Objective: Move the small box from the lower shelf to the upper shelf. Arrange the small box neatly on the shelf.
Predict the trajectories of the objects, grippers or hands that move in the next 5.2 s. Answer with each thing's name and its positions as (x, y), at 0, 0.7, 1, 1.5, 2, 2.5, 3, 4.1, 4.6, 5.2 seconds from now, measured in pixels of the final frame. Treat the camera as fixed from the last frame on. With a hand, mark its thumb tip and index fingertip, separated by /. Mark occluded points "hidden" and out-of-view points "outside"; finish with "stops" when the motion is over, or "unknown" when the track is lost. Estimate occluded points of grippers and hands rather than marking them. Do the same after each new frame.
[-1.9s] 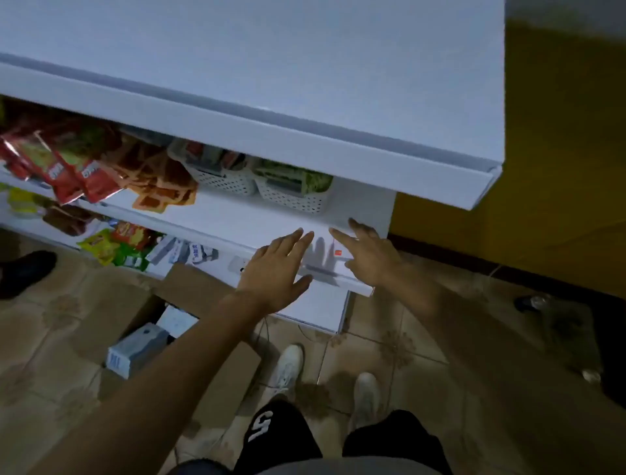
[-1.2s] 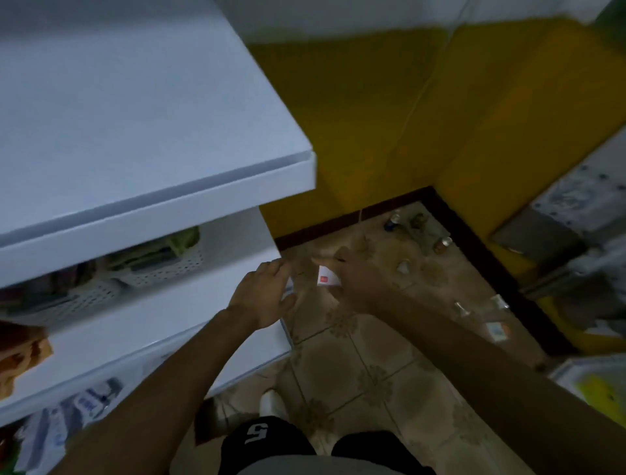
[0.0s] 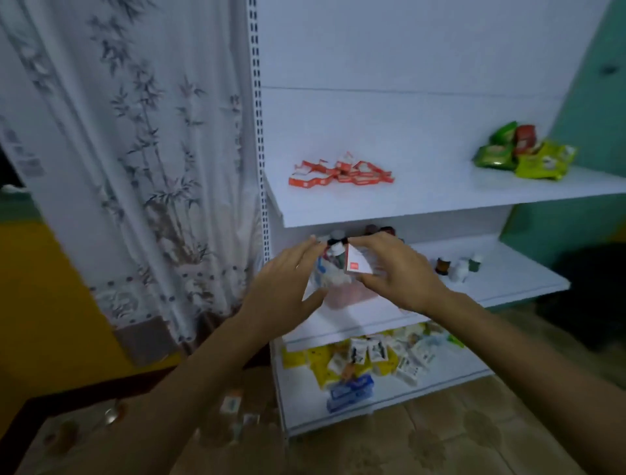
small white and red box: (360, 260) (417, 192) (435, 183) (454, 157) (452, 147) (448, 145) (445, 151) (453, 161) (446, 158) (448, 158)
left hand: (327, 288)/(322, 243) (400, 193)/(407, 165) (418, 188)/(425, 164) (446, 166)/(443, 145) (451, 145)/(442, 149) (445, 145)/(442, 149) (445, 145)/(441, 145) (449, 167)/(439, 152) (448, 169)/(441, 153) (417, 167)/(406, 161)
right hand: (354, 272)/(352, 238) (415, 198)/(415, 178) (427, 190)/(435, 165) (447, 165)/(450, 143) (446, 154)/(448, 134) (453, 150)/(451, 139) (451, 157)/(450, 135) (451, 163)/(446, 161) (445, 165)/(442, 157) (417, 166)/(411, 160)

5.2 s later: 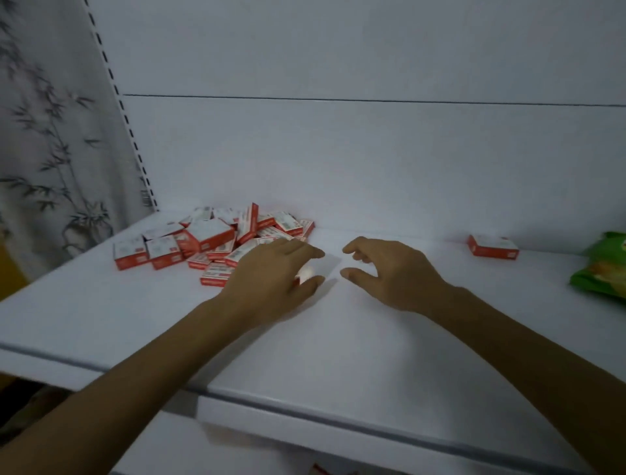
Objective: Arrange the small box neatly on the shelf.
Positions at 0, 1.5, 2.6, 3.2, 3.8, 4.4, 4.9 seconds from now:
flat red and white staple box: (246, 251) (252, 247) (333, 273) (365, 292) (366, 234) stops
left hand: (323, 277)/(322, 254) (230, 249)/(225, 225) (325, 251)/(336, 259) (347, 288)/(350, 261) (344, 281)/(347, 253) (330, 267)/(324, 233) (254, 289)/(250, 253)
right hand: (342, 270)/(345, 250) (234, 262)/(256, 232) (324, 290)/(331, 240) (357, 312)/(356, 290) (368, 247)/(368, 235) (325, 281)/(329, 253) (259, 286)/(283, 265)

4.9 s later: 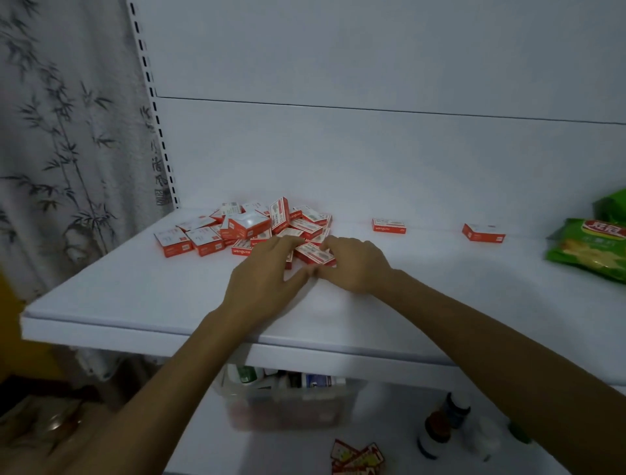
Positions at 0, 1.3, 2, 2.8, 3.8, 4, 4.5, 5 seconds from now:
flat red and white staple box: (315, 255) (372, 255) (427, 218) (402, 227) (409, 226) stops
left hand: (314, 263)/(304, 234) (368, 247)/(370, 243) (414, 229)/(409, 220) (394, 239)/(388, 222) (370, 209)/(357, 186) (318, 221)/(306, 192) (240, 234)/(231, 213) (232, 218)/(236, 195)
right hand: (307, 265)/(321, 249) (384, 276)/(390, 233) (426, 224)/(425, 205) (410, 230)/(401, 222) (362, 228)/(355, 210) (328, 232)/(317, 215) (240, 227)/(234, 201) (229, 231)/(235, 200)

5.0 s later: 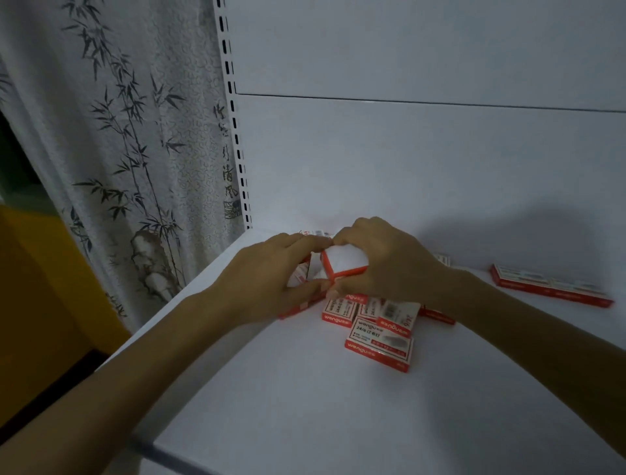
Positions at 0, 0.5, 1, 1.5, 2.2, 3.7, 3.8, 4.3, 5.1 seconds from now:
small white and red box: (344, 261) (543, 252) outside outside outside outside outside outside outside
left hand: (330, 278)/(332, 237) (540, 275)/(549, 214) outside outside outside outside outside outside outside
right hand: (323, 293)/(328, 241) (520, 280)/(531, 222) outside outside outside outside outside outside outside

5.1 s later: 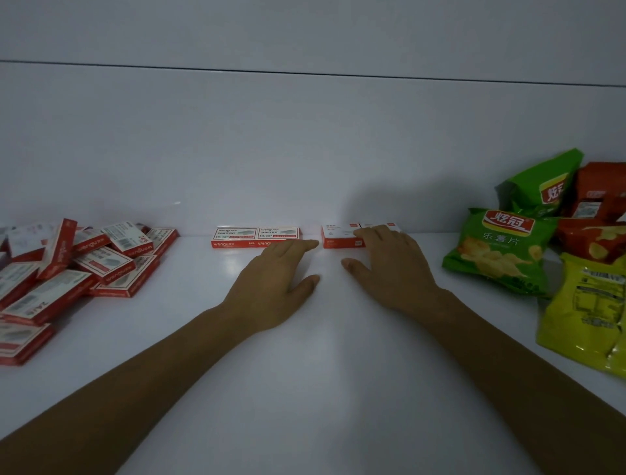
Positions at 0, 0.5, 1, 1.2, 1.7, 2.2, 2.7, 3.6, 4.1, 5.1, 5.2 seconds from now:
flat red and white staple box: (47, 297) (47, 297) (47, 297) (47, 297) (52, 297) outside outside (27, 252) (237, 231) (261, 216) (264, 223)
left hand: (319, 272)/(318, 234) (181, 271)/(188, 229) outside outside outside outside outside outside (209, 240)/(212, 195) (245, 212)/(230, 200) (242, 241)/(212, 190)
right hand: (343, 254)/(356, 225) (215, 260)/(240, 205) outside outside outside/(58, 279) outside/(1, 297) outside (23, 286)/(50, 221) (238, 249)/(246, 204) (260, 236)/(267, 204) (265, 239)/(268, 207)

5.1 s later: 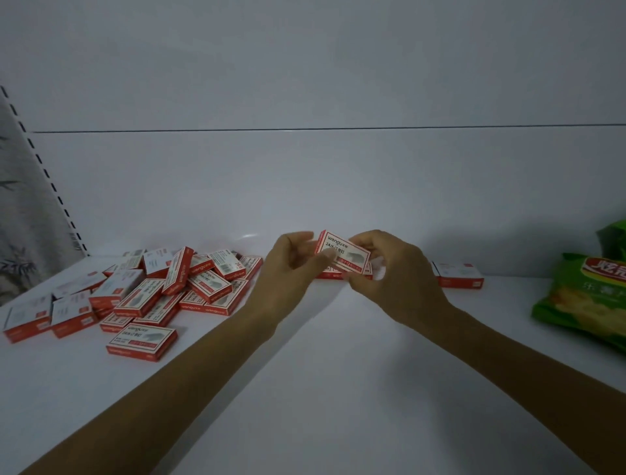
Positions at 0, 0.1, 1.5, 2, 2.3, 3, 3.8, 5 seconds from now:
flat red and white staple box: (343, 253) (345, 259) (302, 281) (305, 280) stops
flat red and white staple box: (142, 342) (142, 342) (142, 342) (142, 342) (142, 342) (128, 330) (218, 317) (346, 284)
left hand: (333, 250)/(317, 237) (328, 275)/(302, 228) (297, 306)/(291, 261) (189, 287)/(197, 247) (114, 335)/(133, 296) (92, 360)/(96, 308) (182, 347)/(185, 277) (337, 327)/(326, 278)
right hand: (342, 271)/(349, 242) (346, 274)/(350, 245) (301, 302)/(299, 277) (222, 288)/(228, 277) (142, 323)/(163, 296) (113, 356)/(138, 310) (197, 345)/(217, 301) (351, 293)/(338, 277)

